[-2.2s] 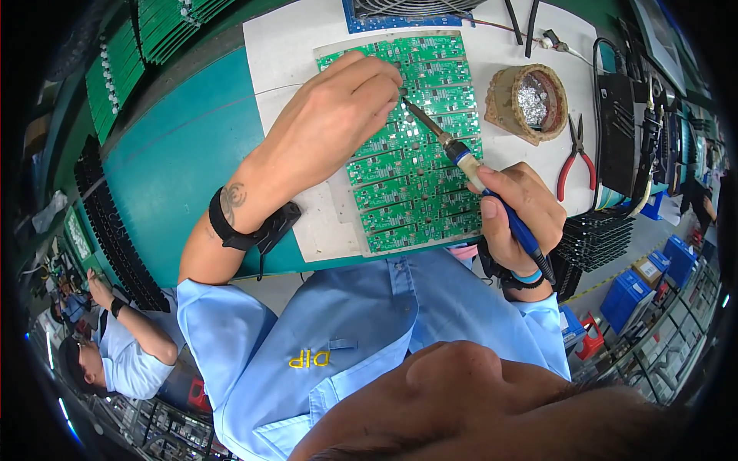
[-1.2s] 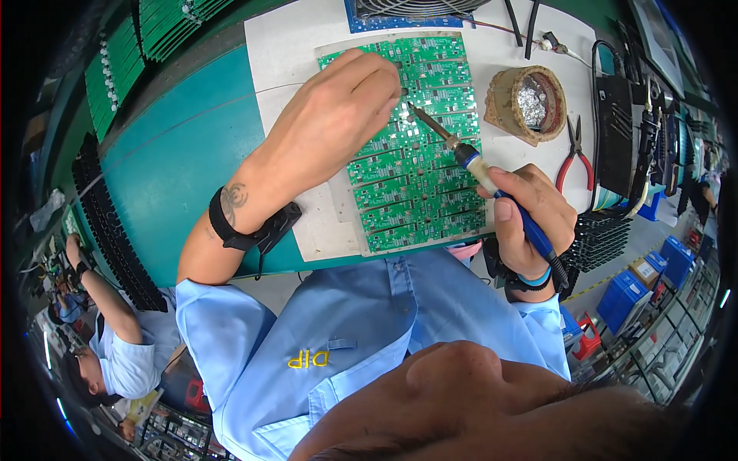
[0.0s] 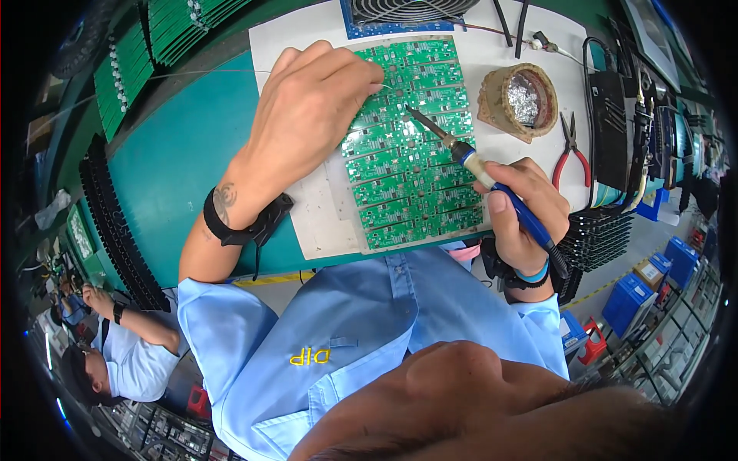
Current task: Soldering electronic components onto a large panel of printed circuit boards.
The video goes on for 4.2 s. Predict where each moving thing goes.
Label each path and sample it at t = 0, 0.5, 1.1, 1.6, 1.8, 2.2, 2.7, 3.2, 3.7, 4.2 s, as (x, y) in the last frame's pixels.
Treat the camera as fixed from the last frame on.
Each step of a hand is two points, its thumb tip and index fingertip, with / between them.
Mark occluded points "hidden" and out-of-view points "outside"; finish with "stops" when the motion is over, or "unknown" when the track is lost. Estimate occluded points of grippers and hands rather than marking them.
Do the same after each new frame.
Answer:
blue-handled soldering iron: (483, 174) (475, 169) (485, 159) (476, 152) (473, 151) (472, 153) (470, 154) (471, 157) (504, 177) (546, 190)
thin solder wire: (236, 71) (251, 92) (254, 88) (256, 75) (256, 77) (257, 79) (257, 81) (256, 81) (259, 77) (229, 74)
left hand: (365, 87)/(368, 80) (361, 82)/(355, 75) (367, 83)/(368, 74) (371, 91)/(366, 85) (371, 90)/(366, 86) (373, 92)/(367, 87) (375, 95)/(370, 91) (376, 98)/(371, 94) (377, 90)/(373, 87) (326, 66)/(320, 56)
right hand: (486, 189)/(489, 165) (482, 185)/(480, 155) (493, 178)/(493, 152) (483, 175)/(482, 147) (480, 173)/(479, 145) (474, 176)/(474, 148) (473, 178)/(473, 151) (475, 180)/(474, 152) (506, 198)/(508, 170) (507, 226)/(532, 205)

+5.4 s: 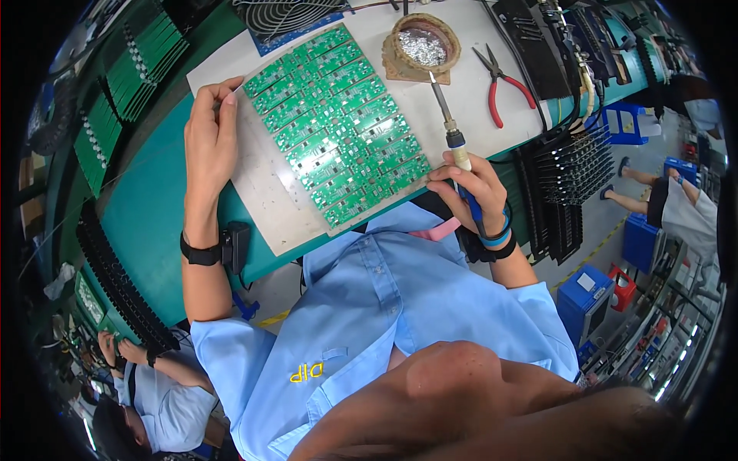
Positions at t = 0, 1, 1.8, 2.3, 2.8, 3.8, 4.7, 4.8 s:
blue-handled soldering iron: (461, 159) (473, 122) (407, 106) (401, 109) (399, 111) (400, 111) (405, 110) (406, 106)
thin solder wire: (161, 129) (158, 141) (198, 101) (201, 104) (203, 105) (204, 117) stops
left hand: (230, 93)/(228, 98) (261, 96)/(255, 90) (290, 97)/(287, 94) (296, 105)/(293, 100) (297, 105)/(294, 103) (296, 104)/(293, 100) (295, 95)/(289, 93) (292, 92)/(285, 89)
right hand: (432, 185)/(447, 166) (480, 158)/(470, 110) (417, 115)/(408, 96) (411, 118)/(403, 98) (407, 120)/(402, 100) (408, 120)/(401, 100) (413, 121)/(406, 100) (416, 118)/(409, 97)

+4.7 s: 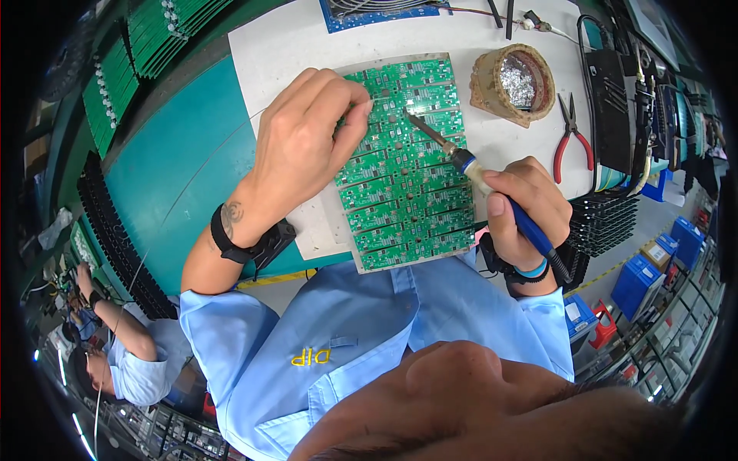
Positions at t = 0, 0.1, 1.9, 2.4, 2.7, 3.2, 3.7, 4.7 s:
blue-handled soldering iron: (482, 180) (484, 176) (461, 166) (463, 171) (465, 170) (477, 173) (545, 175) (464, 153)
thin solder wire: (243, 123) (247, 119) (246, 119) (246, 121) (247, 122) (245, 118) (244, 106) (244, 109)
left hand: (362, 112)/(357, 112) (359, 107)/(353, 105) (362, 113)/(359, 116) (365, 115)/(363, 117) (365, 114)/(363, 116) (362, 108)/(362, 108) (358, 98)/(355, 90) (361, 102)/(363, 96)
right hand: (484, 190)/(488, 174) (488, 189)/(491, 172) (467, 182)/(466, 162) (467, 185)/(470, 165) (468, 184)/(470, 164) (487, 187)/(488, 166) (534, 197)/(543, 166) (471, 175)/(469, 146)

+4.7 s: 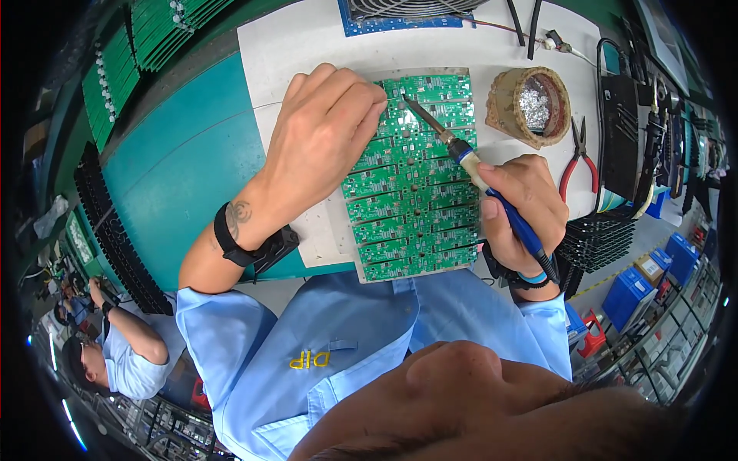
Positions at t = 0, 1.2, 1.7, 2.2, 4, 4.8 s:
blue-handled soldering iron: (476, 172) (482, 175) (487, 178) (500, 172) (473, 159) (475, 163)
thin solder wire: (251, 109) (252, 107) (249, 107) (204, 92) (245, 95) (248, 99)
left hand: (373, 109)/(377, 104) (380, 111)/(381, 106) (381, 108)/(380, 104) (349, 79)/(336, 69) (364, 96)/(360, 95) (372, 98)/(368, 98)
right hand: (481, 194)/(482, 166) (487, 198)/(488, 167) (495, 197)/(494, 169) (506, 193)/(507, 164) (480, 186)/(481, 156) (483, 188)/(483, 157)

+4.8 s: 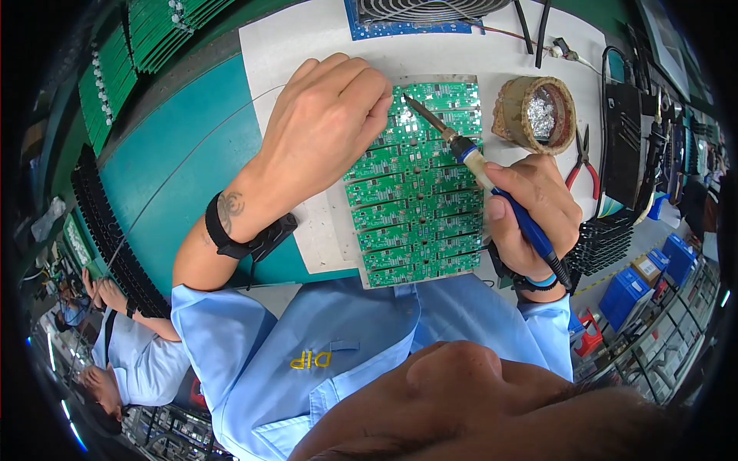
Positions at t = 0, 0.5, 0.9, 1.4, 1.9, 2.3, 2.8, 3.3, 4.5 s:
blue-handled soldering iron: (481, 171) (484, 169) (526, 212) (498, 210) (481, 177) (485, 183) (559, 217) (568, 160) (556, 168)
green circuit board panel: (414, 181) (414, 181) (414, 181) (414, 181) (414, 181) (414, 181) (414, 181) (417, 182) (416, 229)
thin solder wire: (250, 101) (249, 98) (245, 113) (236, 113) (239, 110) (239, 107) (207, 94) (180, 151) (188, 410)
left hand: (377, 102)/(374, 102) (377, 104)/(376, 103) (373, 99)/(370, 99) (372, 93)/(369, 92) (374, 95)/(373, 93) (376, 95)/(375, 94) (338, 63)/(340, 35) (357, 104)/(349, 70) (295, 169)/(260, 121)
right hand: (488, 196)/(490, 166) (496, 193)/(495, 160) (535, 228)/(538, 198) (517, 218)/(519, 186) (486, 190)/(490, 162) (489, 196)/(494, 167) (546, 217)/(560, 191) (579, 183)/(555, 138) (490, 266)/(503, 258)

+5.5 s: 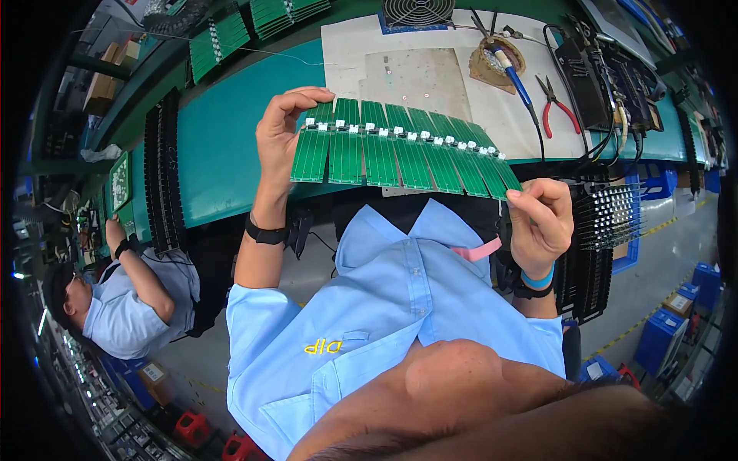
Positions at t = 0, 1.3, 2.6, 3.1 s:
green circuit board panel: (399, 143) (397, 145) (412, 147) (439, 158)
left hand: (334, 123)/(313, 104) (318, 123)/(300, 114) (338, 144)/(328, 145) (385, 194)/(389, 199)
right hand: (504, 197)/(510, 192) (496, 195)/(498, 188) (502, 142)/(498, 133) (491, 124)/(489, 117)

